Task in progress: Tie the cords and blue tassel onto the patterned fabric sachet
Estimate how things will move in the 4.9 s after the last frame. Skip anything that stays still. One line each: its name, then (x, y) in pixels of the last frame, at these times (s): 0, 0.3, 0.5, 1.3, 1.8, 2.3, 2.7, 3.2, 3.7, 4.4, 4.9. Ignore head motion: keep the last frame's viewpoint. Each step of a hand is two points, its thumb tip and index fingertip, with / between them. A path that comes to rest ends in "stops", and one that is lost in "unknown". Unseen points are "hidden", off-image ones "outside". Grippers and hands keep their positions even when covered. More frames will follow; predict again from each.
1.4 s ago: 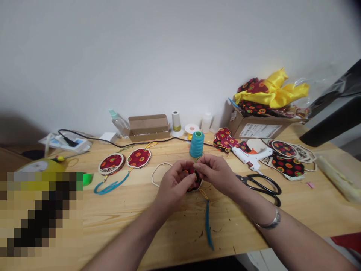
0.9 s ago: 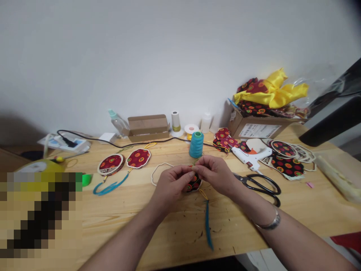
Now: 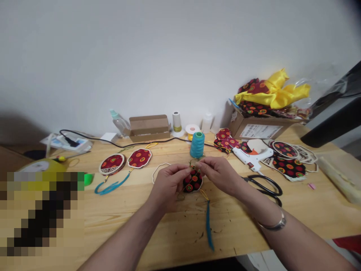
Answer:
thin golden cord: (193, 166) (190, 168) (188, 171) (187, 174) (190, 176) (191, 170) (195, 169) (191, 168) stops
left hand: (192, 169)/(192, 170) (191, 168)/(190, 170) (190, 167)/(189, 170) (189, 166)/(185, 171) (197, 172)/(197, 175) (198, 173)/(200, 178) (197, 171)/(199, 174) (194, 170)/(197, 172) (196, 171)/(198, 174) (196, 171)/(197, 175) (193, 170)/(195, 174)
right hand: (196, 164)/(200, 175) (193, 170)/(196, 179) (192, 177)/(190, 183) (191, 180)/(192, 184) (191, 176)/(189, 170) (191, 170)/(193, 172) (193, 163)/(195, 169) (190, 165)/(192, 169) (192, 165)/(195, 170) stops

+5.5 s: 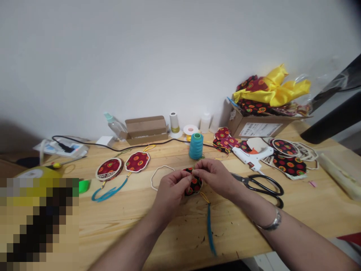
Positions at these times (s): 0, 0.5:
left hand: (194, 175)/(194, 181) (192, 172)/(194, 173)

